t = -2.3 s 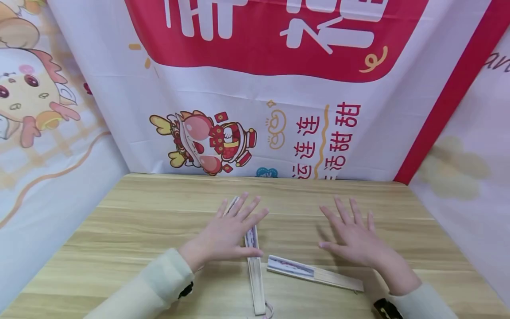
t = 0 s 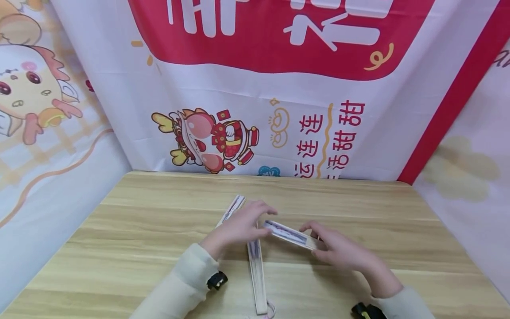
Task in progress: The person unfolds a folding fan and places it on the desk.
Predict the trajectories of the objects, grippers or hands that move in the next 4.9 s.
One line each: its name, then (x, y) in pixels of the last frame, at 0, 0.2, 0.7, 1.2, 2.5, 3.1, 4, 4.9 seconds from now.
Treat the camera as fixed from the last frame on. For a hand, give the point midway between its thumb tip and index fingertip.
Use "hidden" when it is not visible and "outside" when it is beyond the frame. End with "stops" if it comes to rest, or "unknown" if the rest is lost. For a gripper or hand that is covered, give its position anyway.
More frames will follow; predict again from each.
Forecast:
white floral folding fan: (311, 243) (307, 237) (292, 214) (288, 213) (280, 217) (281, 217) (280, 215) (280, 208)
left hand: (272, 222) (262, 207) (270, 205) (276, 207) (273, 210) (272, 210) (270, 209) (263, 202)
right hand: (301, 240) (297, 234) (286, 213) (281, 210) (278, 210) (278, 208) (280, 206) (287, 201)

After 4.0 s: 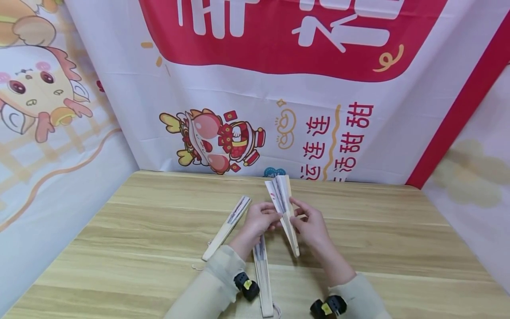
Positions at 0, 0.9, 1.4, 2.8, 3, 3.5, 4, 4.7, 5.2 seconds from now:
white floral folding fan: (286, 216) (286, 209) (287, 206) (290, 199) (290, 198) (292, 196) (292, 193) stops
left hand: (276, 210) (269, 203) (267, 202) (263, 198) (262, 197) (260, 197) (257, 195) (252, 192) (252, 192)
right hand: (287, 207) (293, 202) (297, 201) (309, 199) (310, 199) (314, 199) (317, 199) (325, 200) (326, 202)

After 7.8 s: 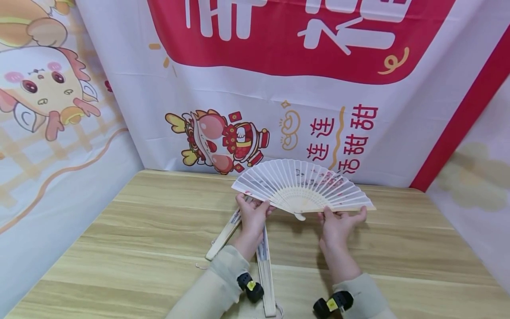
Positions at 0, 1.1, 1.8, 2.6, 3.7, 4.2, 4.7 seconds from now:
white floral folding fan: (301, 188) (311, 189) (336, 202) (372, 201) (387, 208) stops
left hand: (256, 194) (265, 196) (280, 205) (307, 211) (323, 219) (320, 221) (316, 216)
right hand: (341, 206) (349, 204) (376, 217) (416, 218) (415, 221) (416, 225) (430, 217)

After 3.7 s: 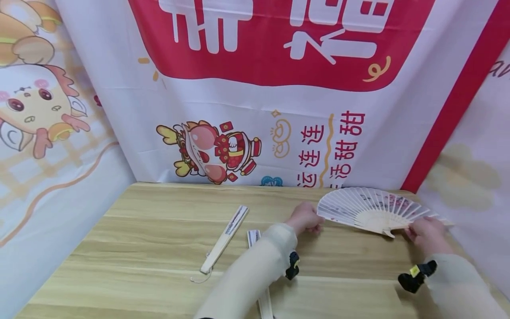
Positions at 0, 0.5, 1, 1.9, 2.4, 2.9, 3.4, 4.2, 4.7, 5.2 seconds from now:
folding fan with pink tassel: (262, 289) (262, 289) (262, 289) (262, 289) (262, 289) (262, 289) (258, 273) (266, 250) (269, 245) (269, 242)
left hand: (317, 224) (314, 226) (309, 222) (238, 232) (238, 245) (242, 249) (247, 246) (262, 229) (264, 223) (267, 220)
right hand: (407, 223) (407, 227) (420, 218) (335, 212) (288, 234) (263, 245) (259, 241) (271, 220) (273, 215) (274, 214)

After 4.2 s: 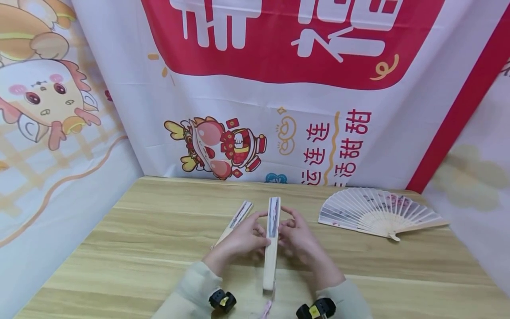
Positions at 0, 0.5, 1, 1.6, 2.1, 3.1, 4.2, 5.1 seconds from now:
folding fan with pink tassel: (272, 244) (275, 238) (276, 235) (277, 234) (277, 232) (279, 228) (280, 223) (281, 219)
left hand: (266, 225) (269, 219) (272, 216) (271, 215) (272, 215) (268, 212) (262, 209) (257, 208)
right hand: (275, 216) (277, 212) (278, 210) (279, 208) (280, 208) (285, 208) (293, 209) (300, 207)

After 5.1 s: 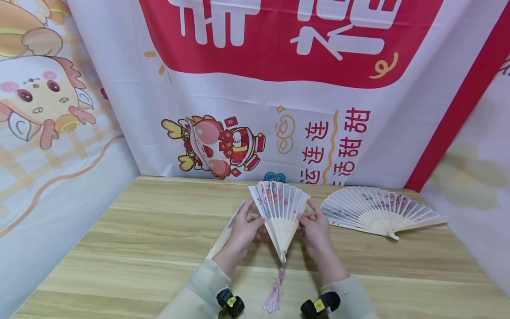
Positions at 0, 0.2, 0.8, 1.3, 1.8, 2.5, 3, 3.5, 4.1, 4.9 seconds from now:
folding fan with pink tassel: (281, 219) (281, 218) (281, 216) (281, 214) (283, 212) (283, 208) (283, 206) (283, 203) stops
left hand: (256, 207) (255, 207) (252, 206) (251, 206) (248, 207) (244, 205) (242, 205) stops
right hand: (299, 206) (300, 206) (303, 207) (307, 206) (312, 206) (318, 206) (321, 207) (323, 208) (327, 210) (330, 211)

